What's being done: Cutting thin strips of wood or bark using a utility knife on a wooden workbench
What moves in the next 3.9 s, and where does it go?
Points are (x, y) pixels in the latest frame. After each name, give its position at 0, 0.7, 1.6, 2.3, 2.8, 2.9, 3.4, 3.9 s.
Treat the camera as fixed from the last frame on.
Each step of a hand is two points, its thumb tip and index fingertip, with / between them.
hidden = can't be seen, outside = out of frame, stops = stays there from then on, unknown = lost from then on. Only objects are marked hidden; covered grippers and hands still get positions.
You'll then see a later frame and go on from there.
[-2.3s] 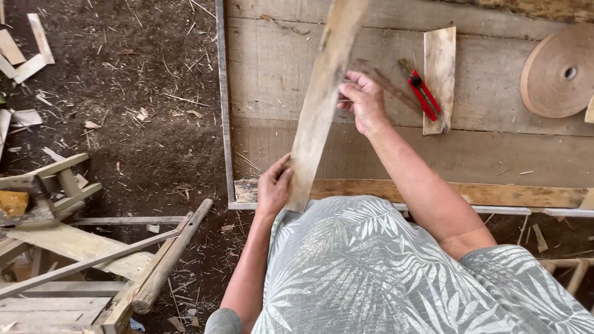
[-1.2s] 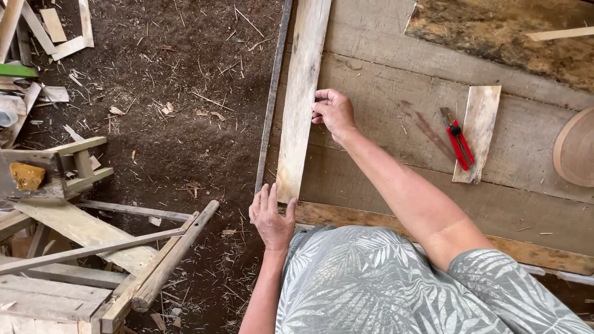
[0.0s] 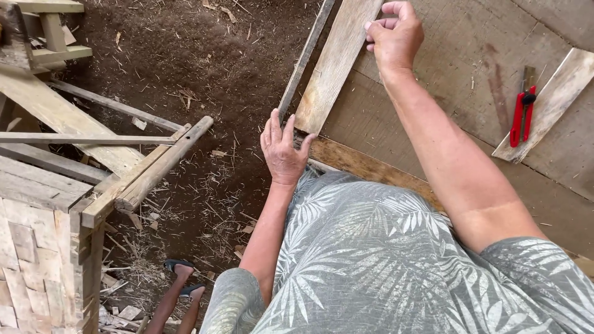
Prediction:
long pale wood veneer strip: (346, 39) (349, 41) (340, 55) (358, 18) (349, 36) (346, 40) stops
left hand: (313, 133)/(291, 116) (311, 132)/(290, 120) (313, 131)/(290, 119) (313, 132)/(290, 118) (313, 132)/(291, 119) (312, 131)/(291, 119) (317, 145)/(309, 130) (312, 130)/(302, 114)
right hand: (368, 25)/(380, 13) (351, 59)/(353, 60) (334, 98)/(338, 97) (334, 98)/(334, 99) (336, 97)/(334, 97) (335, 95)/(335, 96) (336, 106)/(343, 99) (348, 147)/(345, 145)

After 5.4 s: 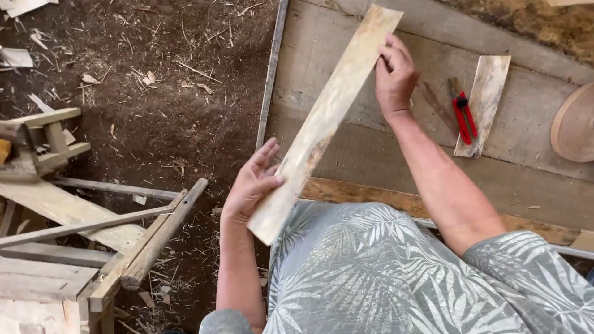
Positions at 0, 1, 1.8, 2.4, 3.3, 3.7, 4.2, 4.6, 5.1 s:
long pale wood veneer strip: (327, 121) (315, 102) (306, 53) (293, 83) (313, 86) (313, 82) (302, 81) (299, 70) (299, 57)
left hand: (285, 181)/(278, 142) (281, 147)/(320, 152) (278, 166)/(279, 167) (265, 168)/(262, 167) (291, 172)/(294, 163) (296, 175)/(310, 173) (279, 174)/(273, 169) (281, 174)/(268, 163) (282, 174)/(269, 160)
right hand: (381, 56)/(376, 50) (317, 91)/(335, 73) (315, 55)/(324, 45) (311, 53)/(313, 48) (332, 66)/(323, 63) (313, 92)/(317, 84) (302, 90)/(306, 82) (301, 87)/(308, 79) (310, 66)/(315, 51)

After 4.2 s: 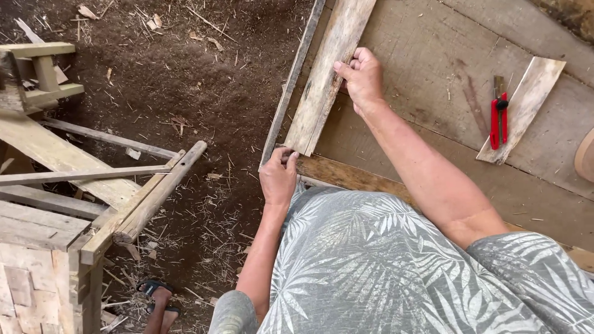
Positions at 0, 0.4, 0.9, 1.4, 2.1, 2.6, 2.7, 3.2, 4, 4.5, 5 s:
long pale wood veneer strip: (338, 58) (336, 44) (340, 27) (339, 21) (327, 56) (324, 67) (321, 69) (333, 40) outside outside outside
left hand: (295, 155)/(289, 149) (296, 155)/(285, 141) (297, 155)/(286, 139) (307, 151)/(284, 132) (296, 152)/(289, 142) (293, 150)/(282, 139) (292, 151)/(281, 141) (307, 131)/(307, 114) (355, 45)/(349, 14) (352, 44)/(351, 14) (359, 15)/outside
right hand: (335, 67)/(342, 59) (334, 64)/(343, 56) (350, 42)/(360, 26) outside (345, 10)/(358, 15) (311, 123)/(318, 82) (309, 120)/(315, 81) (312, 123)/(308, 85) outside outside outside

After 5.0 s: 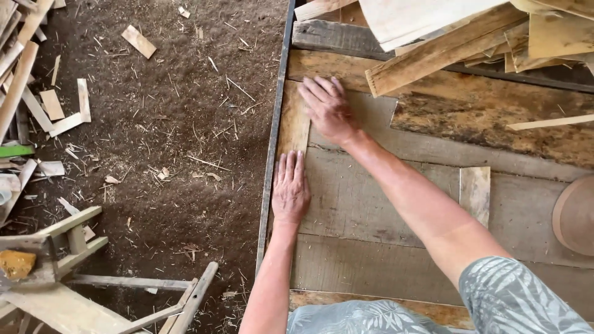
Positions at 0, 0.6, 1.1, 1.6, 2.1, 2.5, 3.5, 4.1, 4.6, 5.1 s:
long pale wood veneer strip: (291, 148) (287, 273) stops
left hand: (305, 175)/(301, 154) (307, 161)/(300, 140) (319, 162)/(308, 140) (318, 160)/(312, 142) (312, 162)/(304, 143) (296, 164)/(299, 164) unknown
right hand: (304, 108)/(301, 87) (380, 144)/(396, 121) (566, 143)/outside (568, 126)/(591, 114) (561, 145)/outside (480, 233)/(486, 216) (304, 293)/(298, 287) (304, 291)/(294, 284) (309, 291)/(287, 288) (316, 284)/(312, 275)

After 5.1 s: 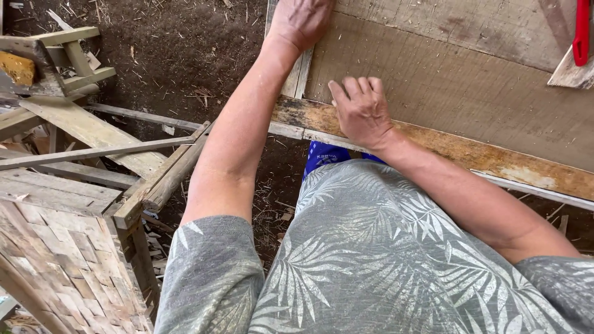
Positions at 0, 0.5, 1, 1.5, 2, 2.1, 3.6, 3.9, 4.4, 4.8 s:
red utility knife: (583, 30) (583, 30) (583, 30) (583, 30) (583, 30) (583, 30) outside outside (308, 102) (299, 98)
left hand: (321, 6)/(326, 7) (331, 14)/outside (304, 19)/outside (307, 53)/outside (305, 59)/outside (305, 58)/(320, 3) (284, 109)/(275, 88) (290, 110)/(267, 89) (301, 109)/(274, 98) (301, 107)/(274, 97)
right hand: (336, 93)/(332, 81) (317, 109)/(296, 96) (296, 93)/(305, 94) (301, 82)/(305, 84) (297, 115)/(292, 103) (296, 115)/(291, 102) (555, 8)/outside (572, 11)/outside (323, 115)/(310, 97) (315, 112)/(299, 91)

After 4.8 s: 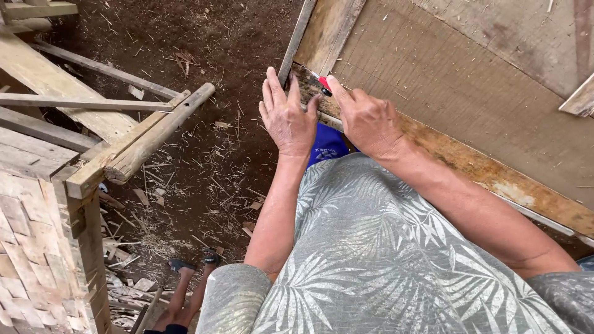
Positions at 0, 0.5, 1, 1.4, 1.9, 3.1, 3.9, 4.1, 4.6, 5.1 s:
red utility knife: (326, 83) (322, 82) (329, 87) (339, 95) (370, 100) (371, 71) (476, 129) (493, 134) outside outside
left hand: (322, 94)/(294, 78) (321, 96)/(293, 77) (320, 98)/(293, 77) (316, 97)/(293, 76) (319, 98)/(294, 76) (327, 63)/(323, 29) outside outside outside outside
right hand: (344, 101)/(331, 76) (342, 101)/(325, 77) (350, 108)/(333, 83) (368, 115)/(345, 91) (373, 108)/(371, 92) (370, 95)/(377, 60) (449, 140)/(465, 123) (472, 138)/(474, 123) outside outside

